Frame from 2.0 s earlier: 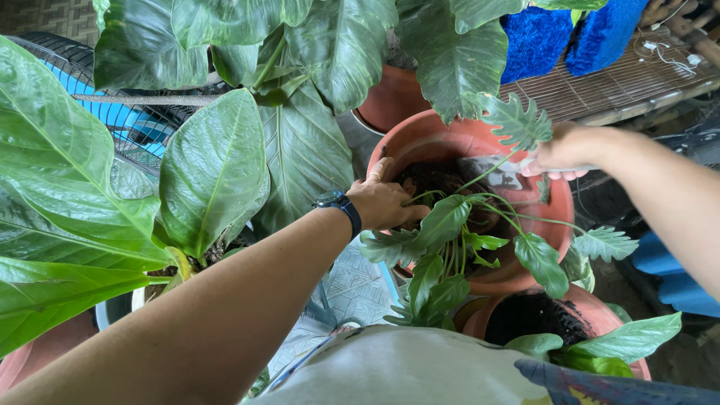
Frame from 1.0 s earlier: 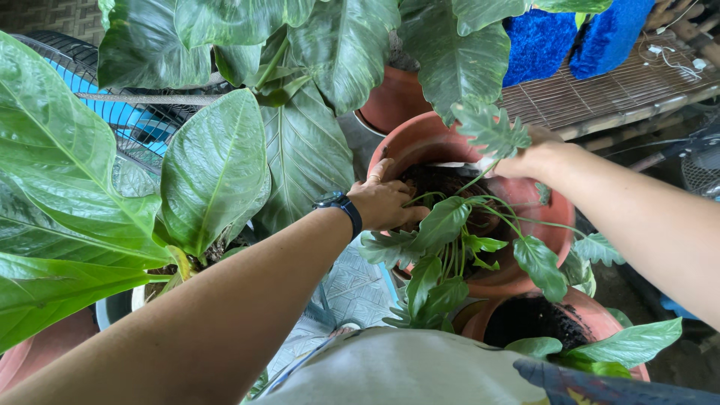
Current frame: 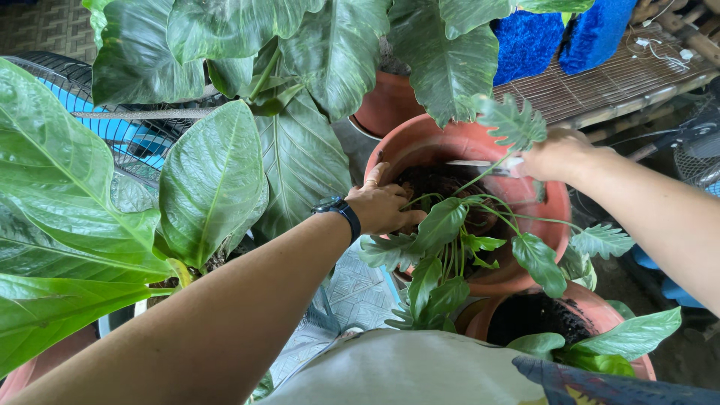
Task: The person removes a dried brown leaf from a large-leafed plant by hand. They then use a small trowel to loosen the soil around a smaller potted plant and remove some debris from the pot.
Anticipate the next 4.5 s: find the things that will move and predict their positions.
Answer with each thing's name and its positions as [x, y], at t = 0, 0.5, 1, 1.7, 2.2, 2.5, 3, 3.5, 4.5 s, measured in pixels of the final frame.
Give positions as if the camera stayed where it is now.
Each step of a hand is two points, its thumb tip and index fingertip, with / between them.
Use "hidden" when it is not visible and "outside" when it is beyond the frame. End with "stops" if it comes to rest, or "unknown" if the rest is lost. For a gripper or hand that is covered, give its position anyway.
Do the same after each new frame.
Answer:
small metal trowel with pale handle: [501, 166] [508, 181] [510, 180] [484, 169] [483, 172] [487, 173] [512, 179] [547, 205] [589, 251]
left hand: [406, 224]/[419, 222] [399, 222]/[422, 222] [396, 220]/[423, 220] [413, 224]/[419, 224] [418, 227]/[421, 219] [415, 227]/[422, 224] [409, 226]/[423, 228] [415, 229]/[425, 226] [439, 231]/[433, 234]
right hand: [513, 177]/[513, 164] [519, 184]/[526, 176] [526, 186]/[526, 178] [494, 178]/[479, 165] [491, 178]/[475, 166] [502, 180]/[488, 172] [526, 187]/[512, 177] [550, 209]/[557, 217] [557, 262]/[550, 266]

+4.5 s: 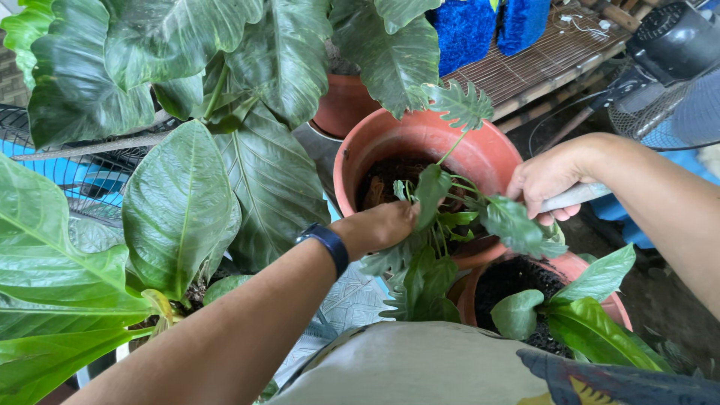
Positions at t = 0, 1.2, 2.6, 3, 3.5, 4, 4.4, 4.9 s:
small metal trowel with pale handle: [554, 201] [554, 177] [587, 220] [507, 227] [485, 227] stops
small plant with lobed leaves: [439, 219] [459, 203] [443, 157] [451, 152] [441, 144] [434, 159] [430, 143] [427, 147]
left hand: [418, 213]/[414, 218] [411, 161]/[488, 193] [436, 155]/[434, 136] [426, 109]/[458, 112] [393, 92]/[428, 98] [406, 96]/[446, 115] [365, 142]/[391, 149] [418, 211]/[422, 207]
right hand: [528, 219]/[523, 224] [562, 198]/[546, 179] [531, 226]/[535, 216] [494, 228]/[502, 224] [448, 212]/[462, 194] [445, 139]/[424, 147] [434, 146]/[428, 146] [428, 147]/[428, 151]

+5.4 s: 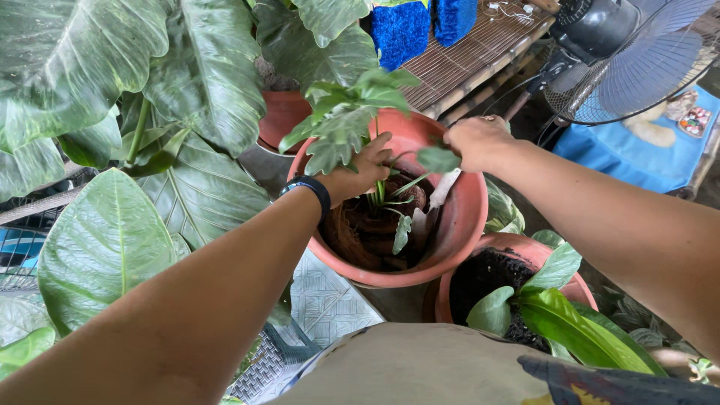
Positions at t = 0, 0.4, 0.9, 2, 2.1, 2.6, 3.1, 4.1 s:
small metal trowel with pale handle: [436, 198] [451, 214] [430, 190] [448, 227] [450, 226] [465, 224] [451, 202] [451, 202]
small plant with lobed leaves: [360, 135] [364, 135] [376, 136] [344, 133] [342, 139] [355, 151] [364, 139] [365, 132]
left hand: [384, 176]/[389, 138] [388, 180]/[398, 156] [394, 191]/[401, 187] [370, 194]/[379, 171] [365, 204]/[380, 171] [393, 230]/[394, 190] [389, 186]/[389, 191] [411, 173]/[405, 163]
right hand: [452, 158]/[448, 149] [446, 190]/[449, 169] [419, 152]/[414, 133] [442, 235]/[444, 221] [443, 240]/[440, 226] [446, 235]/[447, 227] [423, 191]/[431, 175] [452, 199]/[445, 196]

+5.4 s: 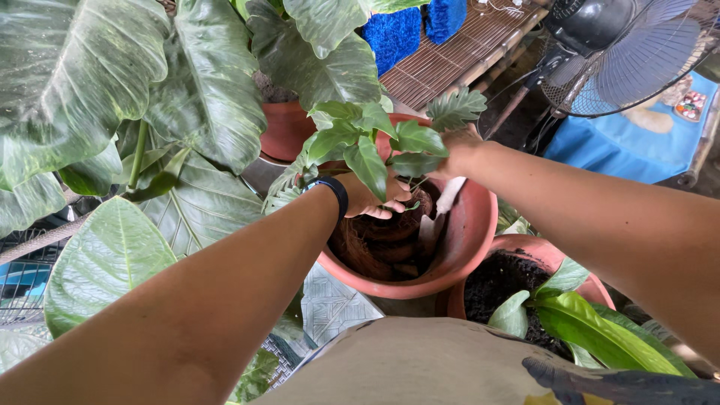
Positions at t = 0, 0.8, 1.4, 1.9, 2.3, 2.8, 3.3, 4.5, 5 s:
small metal trowel with pale handle: [441, 207] [441, 207] [441, 207] [462, 217] [457, 207] stops
small plant with lobed leaves: [360, 149] [354, 154] [301, 154] [296, 154] [296, 152] [297, 150] [305, 150] [308, 142] [306, 141]
brown coconut husk piece: [358, 252] [358, 252] [358, 252] [358, 252] [358, 252] [358, 252] [341, 246] [356, 242] [357, 234]
left hand: [404, 184]/[410, 184] [402, 214]/[407, 205] [344, 124]/[364, 148] [340, 121]/[362, 148] [347, 122]/[365, 147] [356, 122]/[373, 150] [362, 124]/[377, 152] [360, 122]/[377, 153] [357, 122]/[369, 151]
right hand: [419, 161]/[419, 146] [401, 148]/[389, 129] [446, 182]/[437, 184] [463, 232]/[458, 227] [464, 220]/[457, 213] [402, 248]/[400, 238] [354, 243]/[355, 225] [382, 272]/[387, 251] [388, 250]/[379, 242]

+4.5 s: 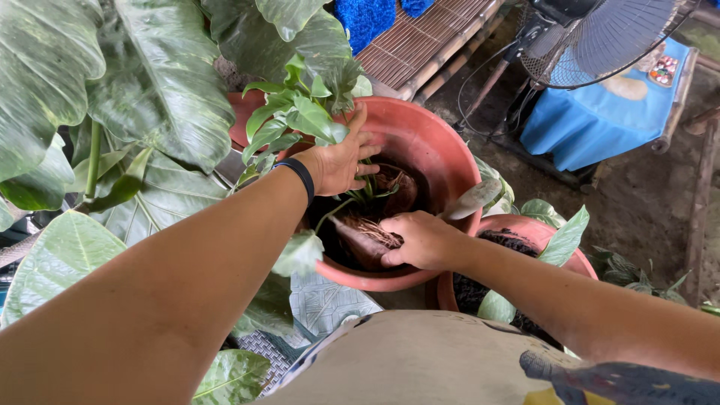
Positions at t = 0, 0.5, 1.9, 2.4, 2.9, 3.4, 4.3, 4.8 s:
small metal trowel with pale handle: [464, 205] [464, 205] [464, 205] [464, 205] [464, 205] [454, 224] [437, 225] [450, 226]
small plant with lobed leaves: [304, 126] [301, 125] [326, 131] [347, 125] [350, 158] [350, 127] [342, 124] [358, 124]
brown coconut husk piece: [367, 239] [368, 229] [367, 206] [374, 200] [379, 200] [384, 199] [384, 196] [394, 195]
left hand: [360, 104]/[376, 137] [357, 104]/[368, 134] [398, 137]/[405, 173] [402, 132]/[420, 141] [380, 235]/[382, 231] [360, 191]/[363, 187] [364, 208]/[361, 193] [366, 198]/[374, 188]
right hand: [387, 263]/[391, 241] [393, 240]/[382, 232] [395, 228]/[377, 211] [415, 229]/[375, 207] [403, 224]/[399, 216] [430, 197]/[425, 187] [436, 213]/[433, 211] [455, 225]/[449, 215]

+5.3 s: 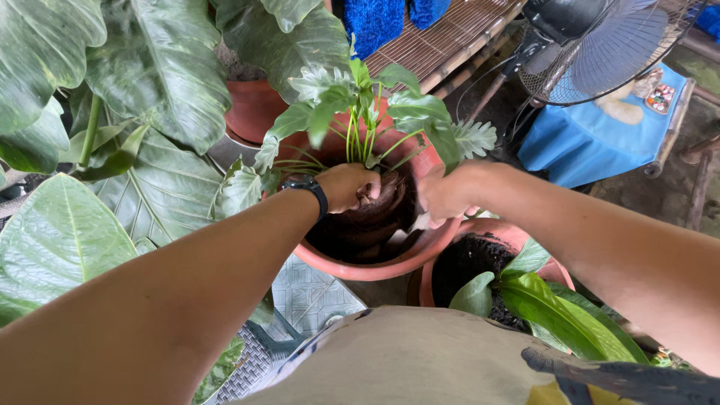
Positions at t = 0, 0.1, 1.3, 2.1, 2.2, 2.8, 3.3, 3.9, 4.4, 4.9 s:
small metal trowel with pale handle: [419, 224] [421, 213] [436, 186] [436, 186] [436, 186] [436, 186] [386, 213] [409, 217] [399, 240] [395, 243]
brown coconut husk piece: [382, 196] [381, 197] [380, 201] [376, 195] [369, 203] [375, 196] [374, 205] [380, 203] stops
right hand: [438, 228]/[447, 215] [440, 221]/[454, 209] [376, 252]/[371, 253] [376, 239]/[369, 230] [381, 220]/[379, 217] [373, 223]/[364, 223] [403, 193]/[403, 192] [439, 219]/[442, 213] [426, 239]/[445, 238] [424, 238]/[436, 237]

